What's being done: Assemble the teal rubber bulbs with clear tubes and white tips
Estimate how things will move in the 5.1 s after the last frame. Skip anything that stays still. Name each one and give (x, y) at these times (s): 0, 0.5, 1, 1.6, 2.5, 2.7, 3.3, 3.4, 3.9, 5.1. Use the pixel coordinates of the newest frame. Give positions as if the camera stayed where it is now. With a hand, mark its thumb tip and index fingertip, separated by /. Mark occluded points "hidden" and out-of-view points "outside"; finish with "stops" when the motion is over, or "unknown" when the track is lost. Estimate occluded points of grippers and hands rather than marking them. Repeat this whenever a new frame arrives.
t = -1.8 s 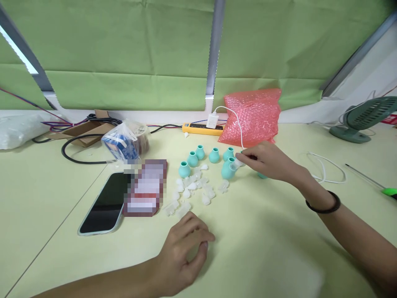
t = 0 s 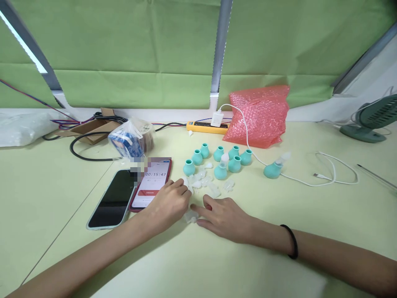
clear plastic tube: (190, 217) (212, 212) (215, 205) (213, 206) (214, 209) (214, 209) (212, 211) (213, 211) (214, 214) (205, 205)
left hand: (185, 196)/(183, 204) (204, 209)/(209, 209) (209, 205)/(216, 203) (208, 215)/(220, 202) (212, 215)/(218, 203) (210, 216)/(219, 202) (207, 218)/(217, 206) (209, 220)/(217, 205) (215, 223)/(216, 213) (206, 214)/(208, 205)
right hand: (199, 220)/(194, 208) (213, 216)/(215, 218) (216, 209)/(216, 214) (218, 205)/(219, 213) (216, 216)/(213, 209) (216, 216)/(213, 208) (214, 219)/(213, 214) (215, 220)/(213, 214) (218, 224)/(214, 218) (236, 169)/(235, 156)

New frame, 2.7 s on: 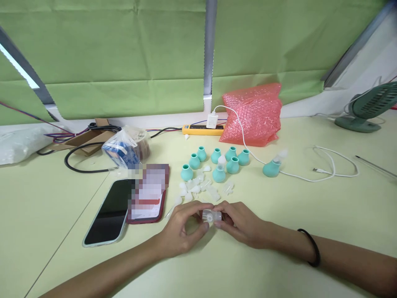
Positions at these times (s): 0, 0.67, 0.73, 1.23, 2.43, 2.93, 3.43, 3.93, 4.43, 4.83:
teal rubber bulb: (233, 166) (233, 166) (233, 166) (233, 166) (233, 167) (234, 185) (226, 216) (229, 220) (230, 227) (230, 232)
clear plastic tube: (212, 216) (211, 219) (211, 219) (212, 223) (202, 212) (199, 206) (202, 207) (208, 216) (210, 227) (213, 235)
left hand: (209, 224)/(217, 209) (205, 227)/(215, 213) (208, 229)/(215, 212) (214, 231)/(215, 220) (205, 221)/(206, 212) (199, 207)/(202, 201) (199, 214)/(203, 202) (207, 221)/(211, 219) (211, 235)/(217, 226) (212, 245)/(222, 231)
right hand: (215, 223)/(212, 215) (214, 227)/(213, 220) (214, 227)/(213, 220) (217, 231)/(214, 225) (233, 171)/(231, 157) (232, 190)/(235, 183) (219, 220)/(215, 211) (228, 218)/(224, 219) (230, 234)/(231, 233) (230, 249)/(231, 244)

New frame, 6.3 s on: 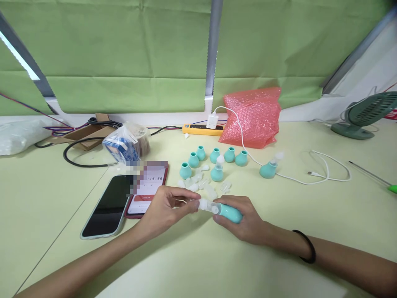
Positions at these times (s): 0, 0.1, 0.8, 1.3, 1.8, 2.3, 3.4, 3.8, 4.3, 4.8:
teal rubber bulb: (230, 214) (230, 215) (227, 216) (229, 212) (229, 217) (232, 224) (249, 188) (244, 173) (239, 174) (234, 188)
clear plastic tube: (212, 208) (212, 209) (213, 212) (214, 209) (214, 214) (217, 219) (247, 177) (247, 165) (228, 175) (224, 186)
white silicone tip: (202, 204) (200, 206) (202, 211) (203, 207) (203, 213) (206, 217) (243, 170) (247, 158) (221, 174) (216, 186)
left hand: (201, 205)/(204, 201) (201, 208)/(204, 202) (204, 214)/(204, 209) (201, 211)/(205, 205) (201, 215)/(206, 215) (202, 221)/(210, 220) (193, 200)/(199, 196) (192, 204)/(188, 207) (182, 207)/(185, 214) (187, 207)/(193, 207)
right hand: (215, 218)/(213, 211) (215, 218)/(212, 211) (213, 219)/(206, 209) (214, 217)/(208, 206) (215, 223)/(211, 213) (215, 225)/(211, 216) (241, 182)/(241, 182) (243, 164)/(241, 157) (236, 169)/(232, 164) (232, 189)/(224, 183)

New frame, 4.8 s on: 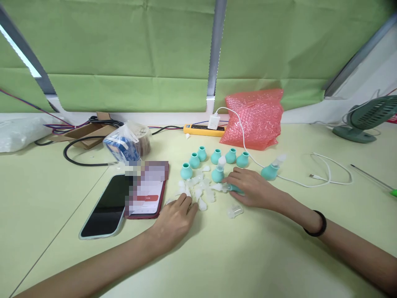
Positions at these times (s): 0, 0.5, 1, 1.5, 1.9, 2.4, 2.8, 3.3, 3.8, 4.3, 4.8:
teal rubber bulb: (236, 190) (237, 173) (227, 169) stops
clear plastic tube: (225, 188) (246, 165) hidden hidden hidden hidden hidden hidden hidden hidden hidden
clear plastic tube: (236, 212) (236, 212) (236, 212) (219, 213) (212, 214) (213, 219) stops
white silicone tip: (218, 187) (253, 160) (205, 159) stops
left hand: (188, 209)/(194, 209) (192, 212)/(200, 207) (191, 214)/(200, 210) (200, 217)/(207, 216) (201, 216)/(205, 214) (204, 221)/(208, 219) (204, 220)/(207, 214) (201, 221)/(210, 204) (195, 222)/(208, 207) (197, 228)/(210, 209) (197, 231)/(206, 215)
right hand: (234, 190)/(226, 185) (243, 168)/(244, 149) (243, 170)/(243, 157) (223, 219)/(213, 212) (213, 219)/(207, 211) (212, 229)/(208, 221) (213, 228)/(210, 217) (214, 225)/(212, 215) (213, 224)/(214, 213) stops

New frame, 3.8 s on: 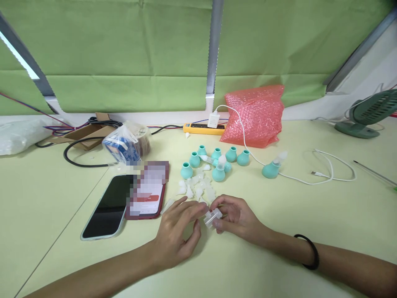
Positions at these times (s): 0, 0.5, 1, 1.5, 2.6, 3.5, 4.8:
teal rubber bulb: (187, 171) (187, 171) (187, 171) (187, 171) (187, 171) (230, 220) (227, 224)
clear plastic tube: (213, 218) (212, 218) (213, 219) (209, 227) (208, 233) (200, 215) (208, 221)
left hand: (196, 222)/(208, 207) (198, 228)/(210, 209) (197, 231)/(206, 215) (214, 242)/(215, 226) (210, 242)/(212, 234) (203, 222)/(202, 212) (207, 227)/(210, 221)
right hand: (214, 224)/(214, 213) (214, 226)/(214, 214) (215, 225)/(216, 215) (218, 235)/(213, 239) (190, 182)/(184, 168) (228, 229)/(219, 208) (222, 220)/(217, 223)

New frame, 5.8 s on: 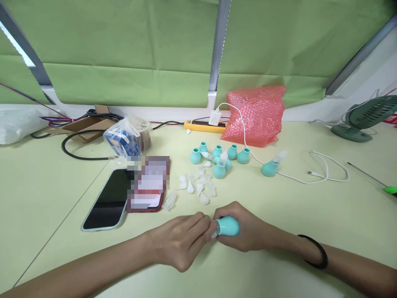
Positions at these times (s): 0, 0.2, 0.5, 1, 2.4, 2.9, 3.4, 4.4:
teal rubber bulb: (228, 226) (228, 230) (230, 227) (231, 222) (228, 229) (236, 214) (254, 171) (247, 170)
clear plastic tube: (215, 229) (210, 230) (216, 224) (216, 217) (212, 225) (224, 213) (253, 159) (254, 161)
clear plastic tube: (170, 201) (170, 201) (170, 201) (170, 201) (170, 201) (170, 201) (177, 202) (188, 204)
white silicone tip: (190, 188) (190, 188) (194, 196) (202, 214) (201, 220) (218, 208) (253, 149) (259, 156)
left hand: (206, 238)/(221, 231) (208, 240)/(218, 213) (182, 189)/(196, 184) (207, 223)/(207, 213) (207, 233)/(208, 229) (199, 221)/(206, 194) (166, 204)/(179, 203) (192, 208)/(195, 199)
right hand: (220, 240)/(222, 240) (213, 242)/(213, 233) (212, 238)/(213, 232) (214, 228)/(216, 227) (212, 236)/(218, 237) (225, 221)/(225, 212) (250, 163)/(258, 165) (251, 161)/(253, 162)

